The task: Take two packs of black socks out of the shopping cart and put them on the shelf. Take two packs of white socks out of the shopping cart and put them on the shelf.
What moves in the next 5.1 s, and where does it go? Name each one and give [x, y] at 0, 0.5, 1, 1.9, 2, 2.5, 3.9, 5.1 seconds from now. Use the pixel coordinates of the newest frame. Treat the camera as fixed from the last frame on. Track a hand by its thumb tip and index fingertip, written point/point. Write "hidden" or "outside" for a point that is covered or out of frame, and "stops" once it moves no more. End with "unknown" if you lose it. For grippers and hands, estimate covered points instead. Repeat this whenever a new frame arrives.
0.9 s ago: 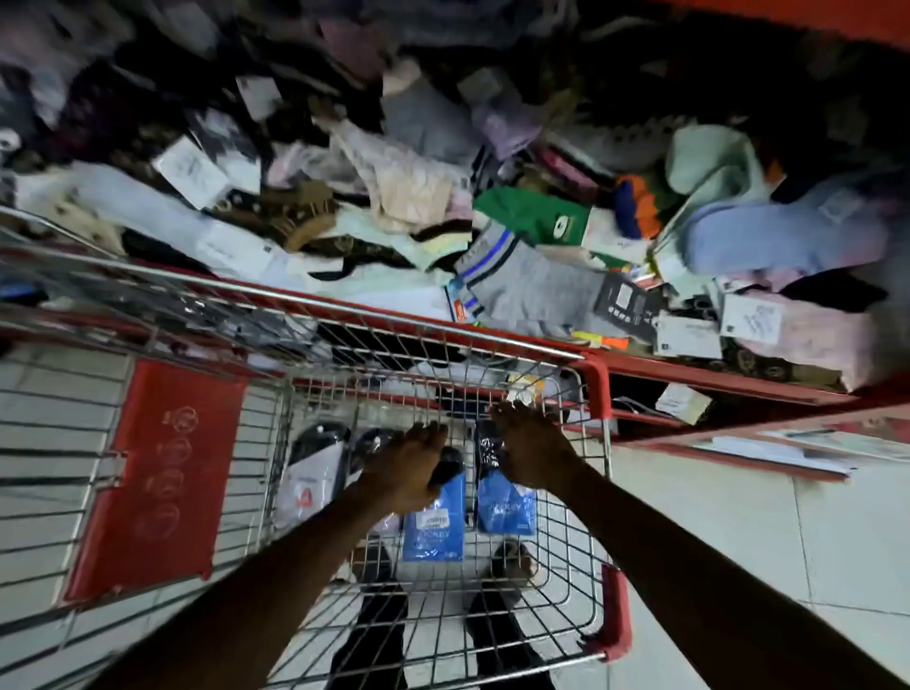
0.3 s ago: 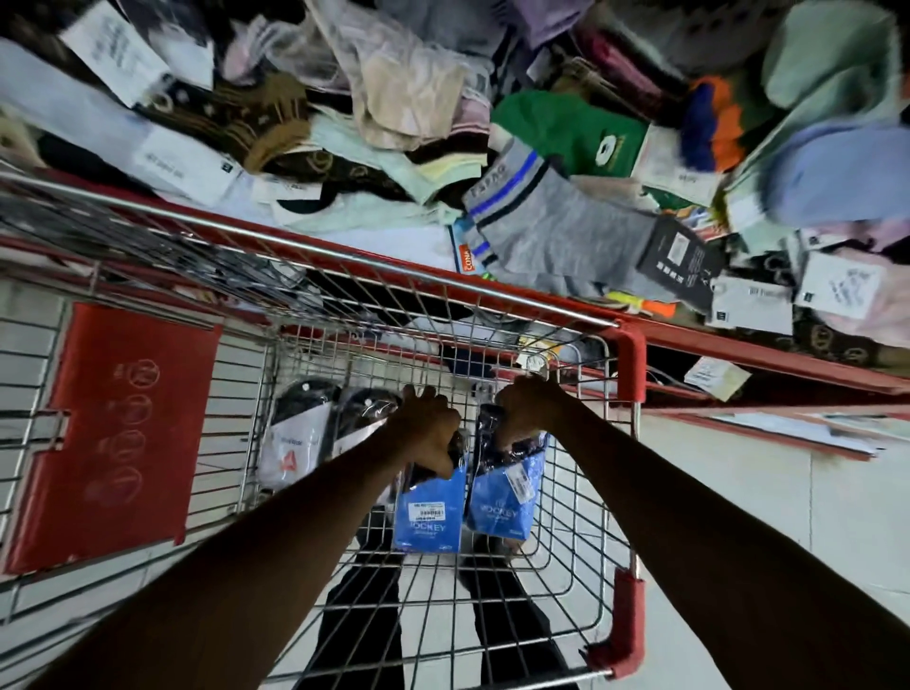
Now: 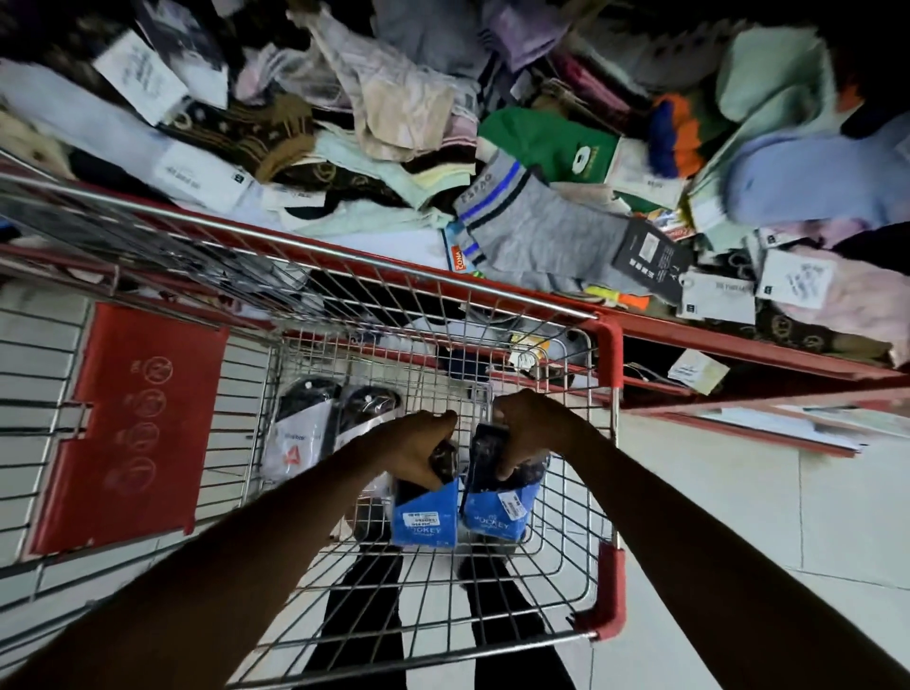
blue and black Jockey sock pack: [427, 498] [397, 409] hidden hidden hidden hidden hidden hidden
blue and black Jockey sock pack: [502, 484] [524, 385] hidden hidden hidden hidden hidden hidden
white and black Reebok sock pack: [365, 438] [365, 438] hidden hidden hidden hidden [374, 453] outside
left hand: [437, 484]/[446, 432] [408, 421]/[429, 320] unknown
right hand: [499, 479]/[504, 426] [525, 385]/[538, 309] unknown

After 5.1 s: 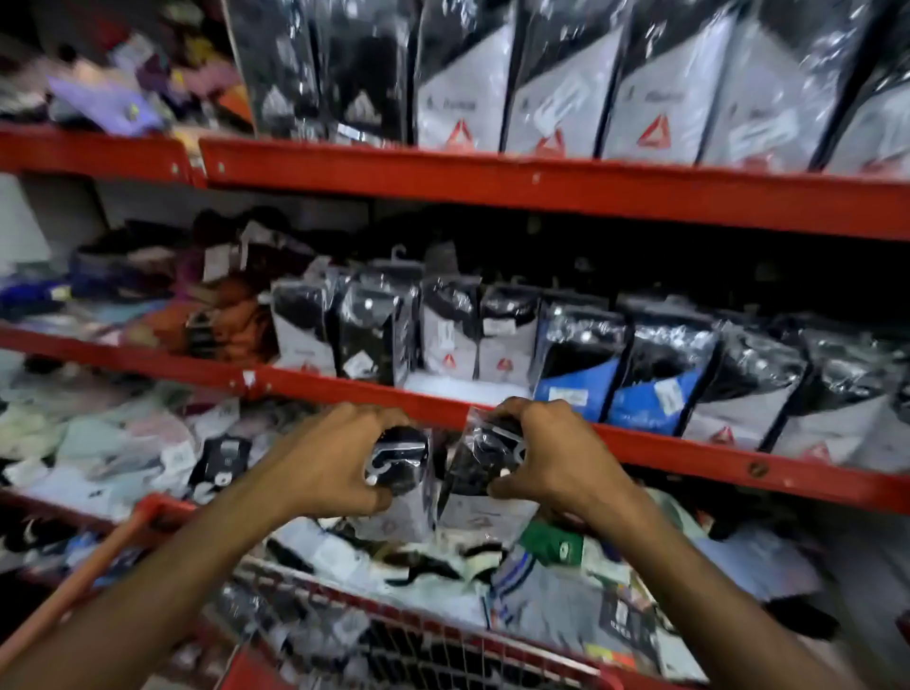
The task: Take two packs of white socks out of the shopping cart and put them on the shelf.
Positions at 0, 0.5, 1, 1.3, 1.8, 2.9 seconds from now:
white and black Reebok sock pack: [397, 487] [424, 337] [434, 342] [433, 348] [434, 342] [435, 339]
white and black Reebok sock pack: [483, 477] [507, 335] [502, 345] [500, 355] [496, 352] [506, 353]
left hand: [392, 494]/[414, 441] [427, 326]/[442, 274] [441, 328]/[455, 289] [442, 336]/[455, 291] [446, 316]/[462, 287] [488, 332]/[482, 282]
right hand: [493, 490]/[495, 436] [504, 329]/[511, 266] [495, 334]/[505, 292] [494, 351]/[506, 310] [510, 319]/[501, 307] [564, 330]/[588, 286]

